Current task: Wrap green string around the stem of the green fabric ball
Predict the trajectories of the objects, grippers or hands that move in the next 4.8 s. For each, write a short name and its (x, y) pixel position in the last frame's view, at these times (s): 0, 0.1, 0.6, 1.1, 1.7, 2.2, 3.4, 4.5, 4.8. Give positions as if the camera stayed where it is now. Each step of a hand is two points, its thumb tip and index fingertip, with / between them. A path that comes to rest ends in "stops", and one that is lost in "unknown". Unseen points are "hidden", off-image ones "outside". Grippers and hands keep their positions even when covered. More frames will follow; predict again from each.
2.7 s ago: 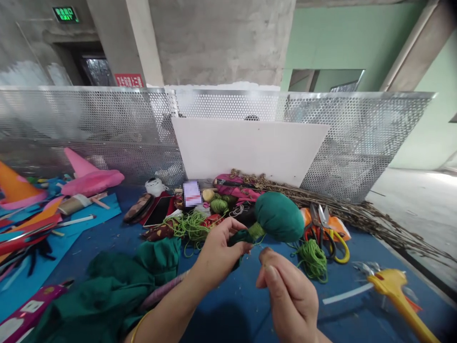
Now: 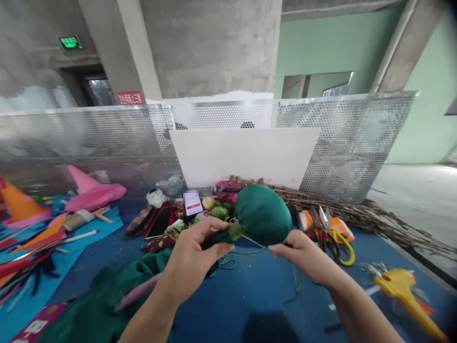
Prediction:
green fabric ball on a wrapped stick: (261, 215) (250, 208) (263, 217) (267, 219) (269, 221) (271, 232) (294, 244) (282, 225) (274, 219)
green string: (263, 247) (256, 252) (249, 253) (253, 252) (256, 251) (268, 250) (268, 248) (265, 251) (257, 250)
left hand: (233, 244)/(231, 232) (229, 241)/(224, 229) (244, 250)/(236, 235) (249, 250)/(245, 238) (254, 250)/(247, 242) (249, 264)/(252, 255) (253, 258)/(256, 244) (257, 255)/(260, 245) (249, 248)/(251, 236)
right hand: (265, 251)/(275, 268) (263, 256)/(272, 276) (248, 253)/(251, 274) (274, 276)/(260, 296) (258, 277)/(261, 307) (272, 246)/(275, 268) (262, 231)/(256, 227) (278, 252)/(276, 285) (275, 249)/(269, 275)

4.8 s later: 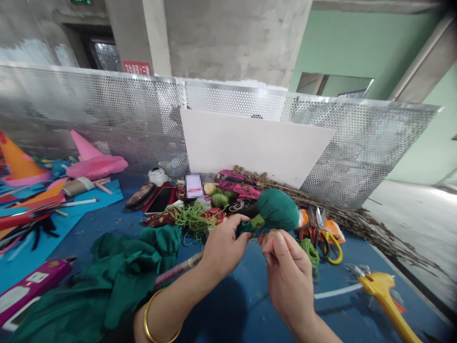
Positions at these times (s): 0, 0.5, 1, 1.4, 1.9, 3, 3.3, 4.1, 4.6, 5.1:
green string: (260, 235) (263, 229) (263, 228) (261, 226) (257, 229) (257, 228) (256, 228) (256, 232) (258, 240) (251, 240)
left hand: (248, 234)/(252, 224) (252, 238)/(251, 226) (240, 221)/(246, 220) (251, 244)/(257, 217) (247, 243)/(258, 234) (259, 236)/(254, 242) (261, 238)/(251, 246) (248, 234)/(252, 229) (243, 233)/(248, 221) (238, 233)/(241, 225)
right hand: (278, 236)/(269, 259) (267, 228)/(268, 236) (265, 225)/(263, 223) (263, 227)/(261, 226) (258, 228)/(257, 234) (260, 226)/(259, 236) (259, 226)/(258, 236) (266, 227)/(259, 232) (260, 257)/(260, 280) (244, 267)/(243, 287)

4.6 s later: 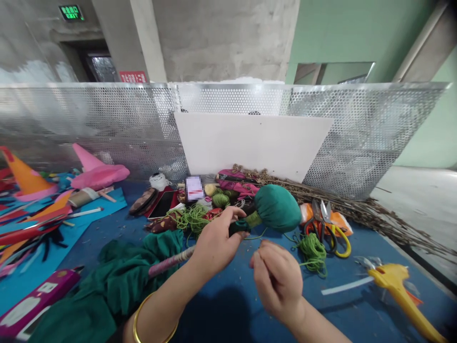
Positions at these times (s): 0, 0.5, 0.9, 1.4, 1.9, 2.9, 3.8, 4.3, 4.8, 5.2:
green fabric ball on a wrapped stick: (276, 208) (273, 212) (277, 244) (325, 296) (276, 211) (277, 211) (270, 251) (307, 292) (285, 224) (252, 192)
green string: (256, 239) (249, 239) (271, 236) (277, 242) (250, 233) (258, 236) (263, 240) (270, 247) (257, 235) (249, 228)
left hand: (242, 232)/(246, 219) (237, 232)/(241, 224) (242, 242)/(250, 240) (261, 264)/(272, 263) (236, 227)/(240, 214) (247, 235)/(252, 228) (246, 252)/(249, 251) (256, 272)/(258, 269) (244, 237)/(249, 223) (240, 221)/(237, 215)
right hand: (258, 256)/(259, 280) (242, 268)/(242, 288) (279, 232)/(274, 245) (277, 219)/(278, 234) (254, 225)/(255, 242) (266, 242)/(266, 274) (268, 230)/(273, 247) (268, 229)/(277, 245) (253, 223)/(260, 240) (255, 232)/(256, 252)

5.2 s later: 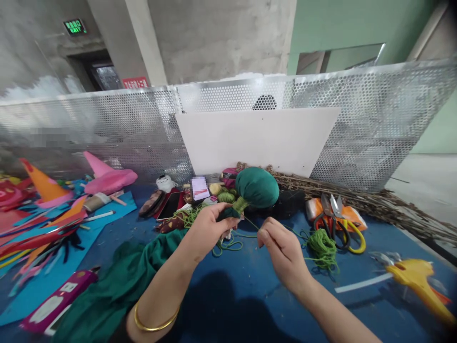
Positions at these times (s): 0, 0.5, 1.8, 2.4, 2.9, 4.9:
green fabric ball on a wrapped stick: (256, 189) (277, 204) (275, 205) (272, 233) (311, 283) (270, 190)
green string: (254, 226) (264, 230) (253, 234) (270, 234) (277, 242) (270, 232)
left hand: (245, 219)/(242, 213) (258, 233)/(259, 222) (245, 226)/(247, 217) (251, 243)/(254, 240) (260, 261)/(265, 259) (238, 229)/(233, 216)
right hand: (261, 230)/(263, 250) (273, 228)/(276, 257) (254, 247)/(253, 269) (276, 229)/(283, 249) (276, 227)/(291, 242) (280, 210)/(282, 230)

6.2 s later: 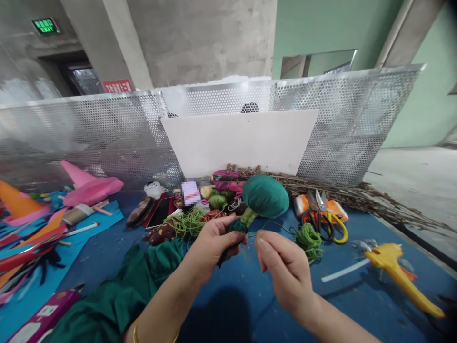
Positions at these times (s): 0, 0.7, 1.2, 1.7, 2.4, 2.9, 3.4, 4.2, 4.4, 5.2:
green fabric ball on a wrapped stick: (264, 197) (260, 197) (267, 207) (282, 220) (304, 275) (281, 239) (279, 214) (266, 201) (267, 202) (272, 214)
green string: (253, 233) (248, 233) (252, 235) (256, 243) (261, 233) (271, 223) (296, 263) (250, 233) (251, 235) (258, 233)
left hand: (252, 233)/(251, 227) (246, 225)/(245, 232) (242, 234)/(244, 230) (252, 249)/(253, 254) (258, 261)/(266, 258) (240, 241)/(249, 238) (240, 238)/(241, 229) (247, 235)/(243, 221) (247, 236)/(244, 220) (241, 242)/(247, 233)
right hand: (261, 242)/(270, 273) (250, 249)/(256, 275) (262, 237)/(258, 250) (260, 237)/(268, 253) (266, 227)/(276, 239) (289, 218)/(287, 224) (260, 227)/(251, 217) (262, 234)/(262, 258) (257, 240)/(260, 264) (264, 230)/(265, 247)

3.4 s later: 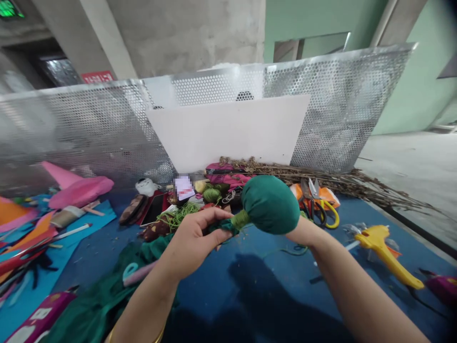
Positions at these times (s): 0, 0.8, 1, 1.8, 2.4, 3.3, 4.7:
green fabric ball on a wrapped stick: (269, 205) (256, 193) (258, 194) (263, 205) (296, 268) (266, 200) (247, 188)
green string: (286, 252) (240, 226) (241, 228) (248, 225) (254, 225) hidden (240, 221)
left hand: (231, 231)/(232, 222) (237, 228)/(235, 214) (238, 228)/(235, 213) (234, 234)/(239, 225) (241, 256)/(253, 252) (230, 226)/(232, 212) (233, 218)/(232, 208)
right hand: (250, 219)/(242, 209) (252, 226)/(252, 249) (247, 232)/(250, 256) (253, 222)/(255, 239) (257, 215)/(262, 227) unknown

